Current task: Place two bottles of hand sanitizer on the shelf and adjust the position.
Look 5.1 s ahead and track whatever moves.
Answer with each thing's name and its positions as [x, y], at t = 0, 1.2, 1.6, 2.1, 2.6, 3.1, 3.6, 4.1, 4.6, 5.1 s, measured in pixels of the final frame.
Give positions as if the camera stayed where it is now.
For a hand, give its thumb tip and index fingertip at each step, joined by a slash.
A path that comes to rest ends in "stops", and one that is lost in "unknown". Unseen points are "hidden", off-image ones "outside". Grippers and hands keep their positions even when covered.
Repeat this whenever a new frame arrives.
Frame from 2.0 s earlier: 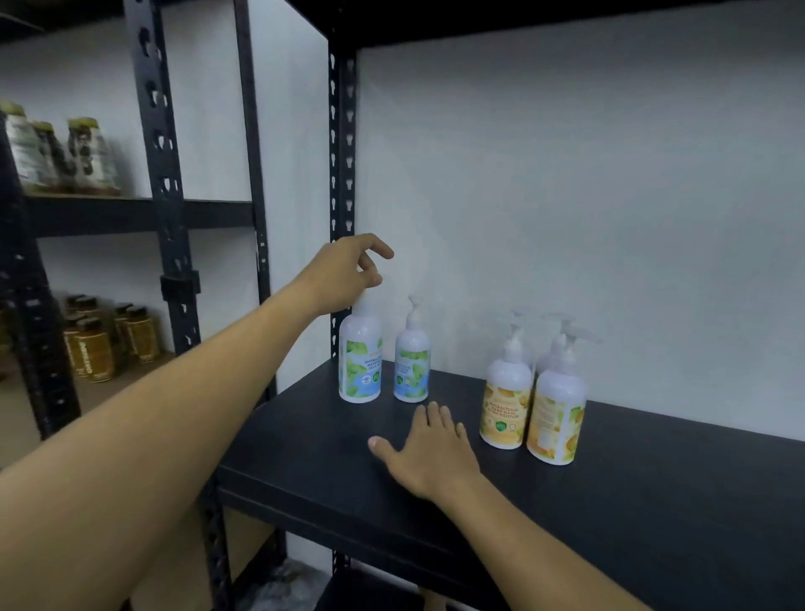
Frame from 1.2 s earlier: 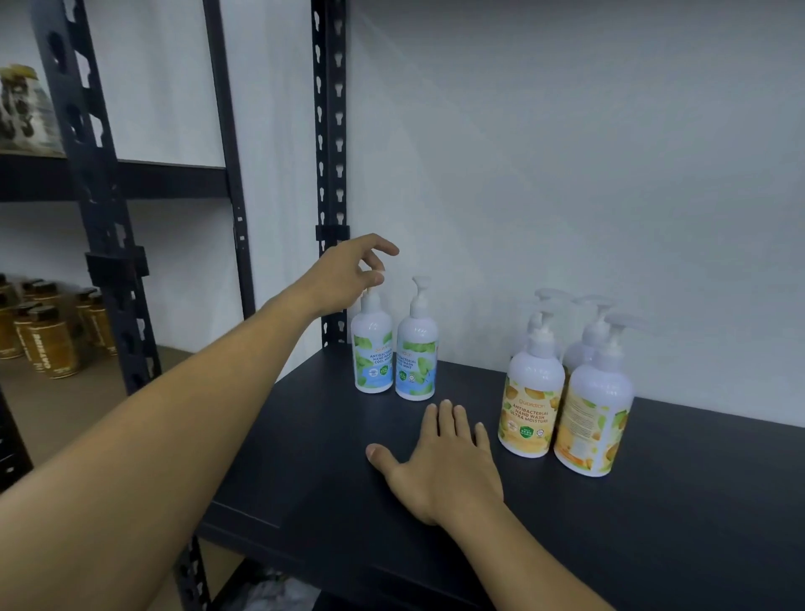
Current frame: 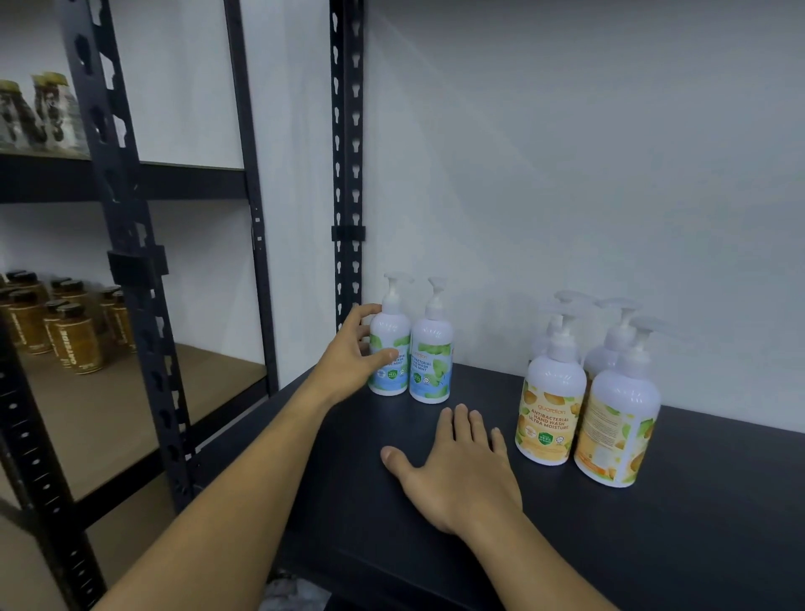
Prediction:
white pump bottle with orange label: [619, 420] [619, 420] [619, 420] [619, 420] [619, 420] [619, 420] [624, 422] [629, 425] stops
left hand: [397, 352]/[386, 310] [398, 341]/[387, 306] [398, 341]/[389, 307] [391, 346]/[367, 303] [438, 432]/[425, 399] [492, 460]/[467, 418] stops
right hand: [390, 444]/[451, 401] [390, 443]/[449, 401] [389, 444]/[448, 401] [393, 441]/[449, 402] [485, 496]/[473, 480] [652, 405]/[675, 362] [617, 421]/[652, 375] [637, 435]/[649, 374] [625, 439]/[649, 375] [618, 441]/[658, 378]

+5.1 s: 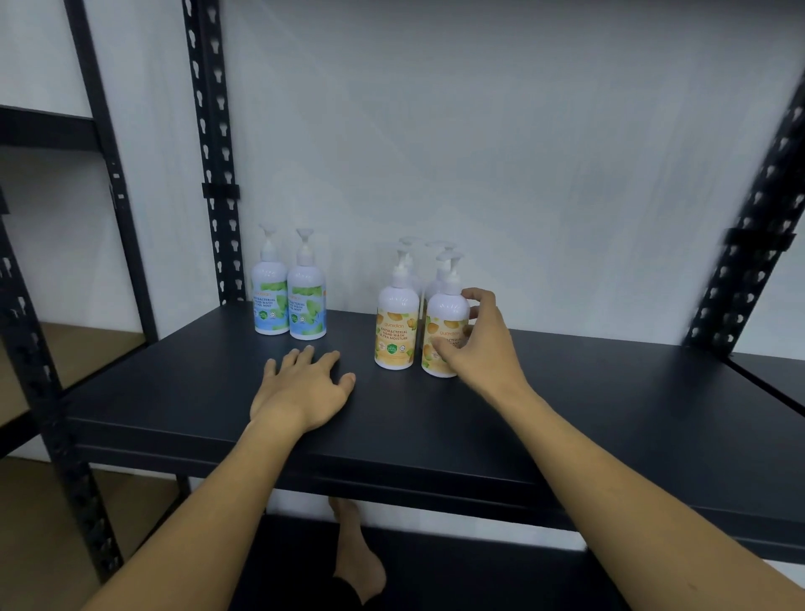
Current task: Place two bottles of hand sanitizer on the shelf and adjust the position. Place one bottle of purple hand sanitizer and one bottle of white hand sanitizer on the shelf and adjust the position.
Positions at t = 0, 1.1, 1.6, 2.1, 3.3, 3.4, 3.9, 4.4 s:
left hand: [350, 371]/[336, 348] [348, 370]/[335, 348] [341, 372]/[331, 355] [225, 465]/[231, 414] outside outside outside outside
right hand: [436, 341]/[461, 294] [430, 348]/[455, 295] [434, 379]/[449, 358] [282, 446]/[299, 404] outside outside outside outside

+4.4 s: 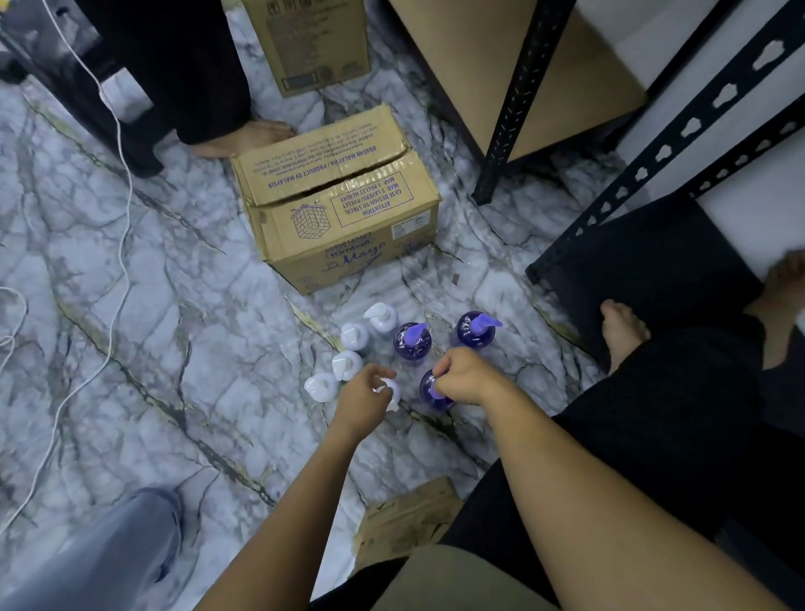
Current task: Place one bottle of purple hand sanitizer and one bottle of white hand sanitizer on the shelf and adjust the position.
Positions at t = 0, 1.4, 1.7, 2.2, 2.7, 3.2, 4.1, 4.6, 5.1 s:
white pump bottle with green leaf label: [389, 394] outside hidden hidden hidden hidden hidden hidden hidden

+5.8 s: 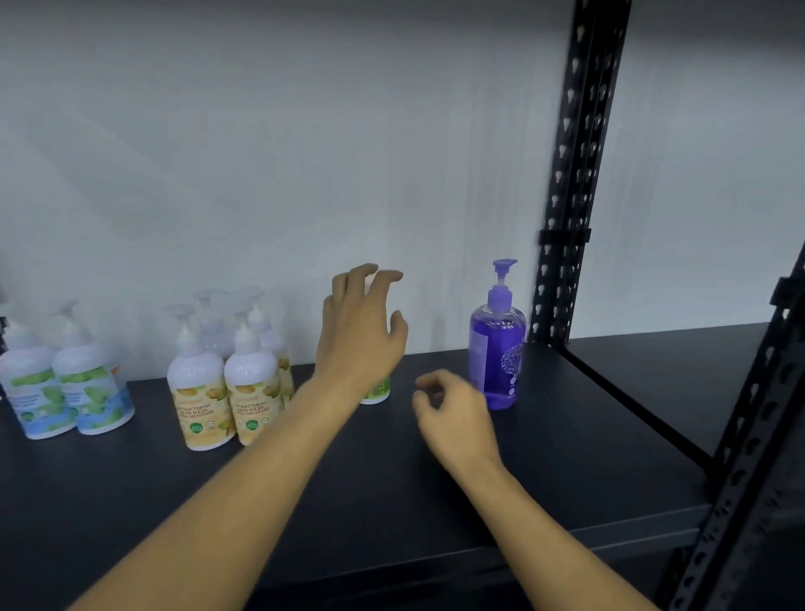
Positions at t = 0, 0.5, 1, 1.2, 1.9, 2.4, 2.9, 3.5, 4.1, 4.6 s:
white pump bottle with green leaf label: [379, 391] [379, 391] [379, 391] [379, 391] [379, 391] [379, 391] [379, 391] [379, 391] [323, 377] [338, 368]
purple pump bottle: [497, 348] [496, 348] [486, 336] [481, 331] stops
left hand: [393, 313]/[398, 273] [446, 427]/[439, 392] [446, 426]/[439, 390] [446, 426]/[439, 390] [447, 425]/[440, 390] [447, 425]/[440, 391] [447, 426]/[441, 393] [376, 459]/[373, 419] stops
right hand: [418, 392]/[416, 379] [477, 367]/[525, 311] [462, 349]/[505, 304] [455, 345]/[501, 301] [462, 360]/[498, 311] [465, 370]/[498, 309] [462, 367]/[502, 308] [386, 362]/[418, 308] [352, 367]/[376, 320] [354, 375]/[376, 315]

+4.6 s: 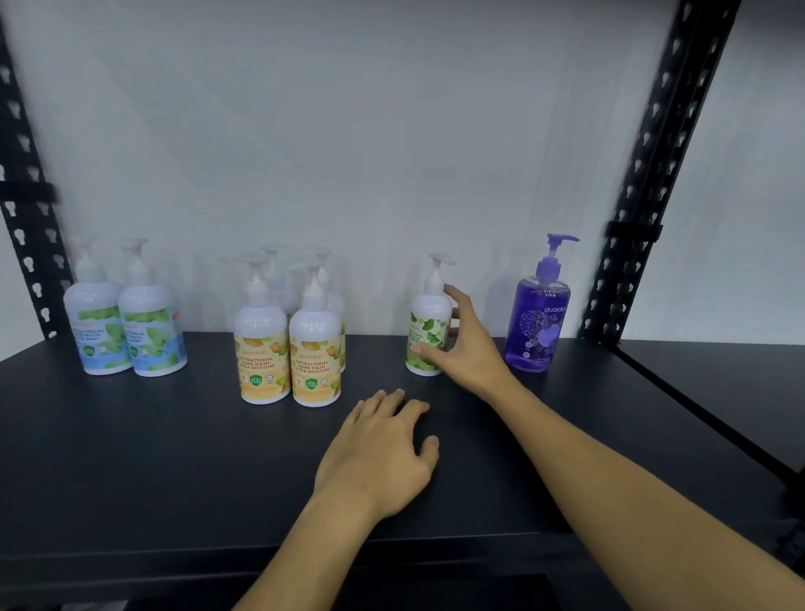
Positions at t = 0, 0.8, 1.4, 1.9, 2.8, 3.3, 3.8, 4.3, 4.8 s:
purple pump bottle: [537, 317] [537, 317] [537, 317] [537, 317] [537, 317] [539, 317] [553, 325] [554, 324] [561, 323]
right hand: [412, 348]/[438, 289] [410, 338]/[431, 291] [413, 340]/[425, 289] [412, 341]/[425, 291] [439, 337]/[459, 289] [515, 347]/[567, 292] [523, 351]/[582, 299] stops

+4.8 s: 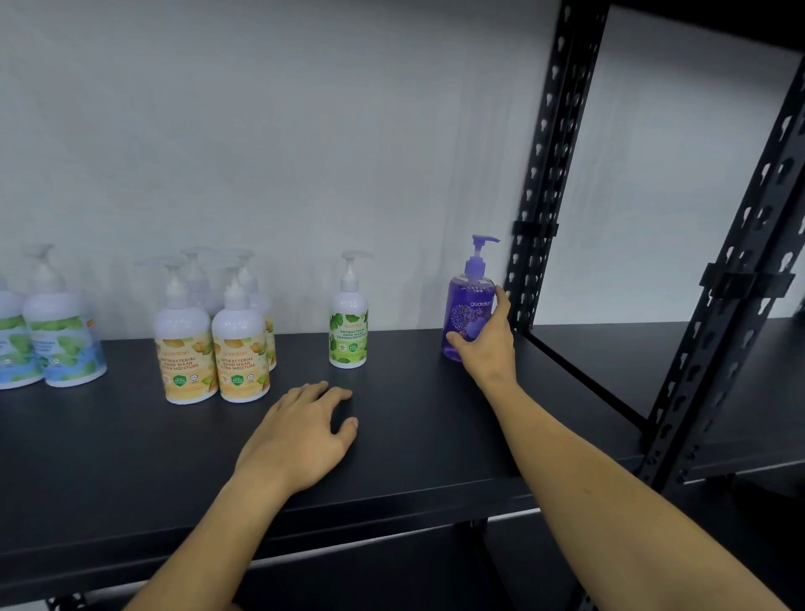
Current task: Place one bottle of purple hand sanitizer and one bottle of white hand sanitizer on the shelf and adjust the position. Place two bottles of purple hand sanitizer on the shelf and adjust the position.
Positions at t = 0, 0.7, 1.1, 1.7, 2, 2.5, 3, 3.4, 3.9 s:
left hand: [355, 411]/[353, 380] [342, 408]/[346, 384] [148, 479]/[158, 437] unknown
right hand: [446, 338]/[493, 288] [424, 382]/[456, 364] [240, 461]/[271, 410] outside unknown

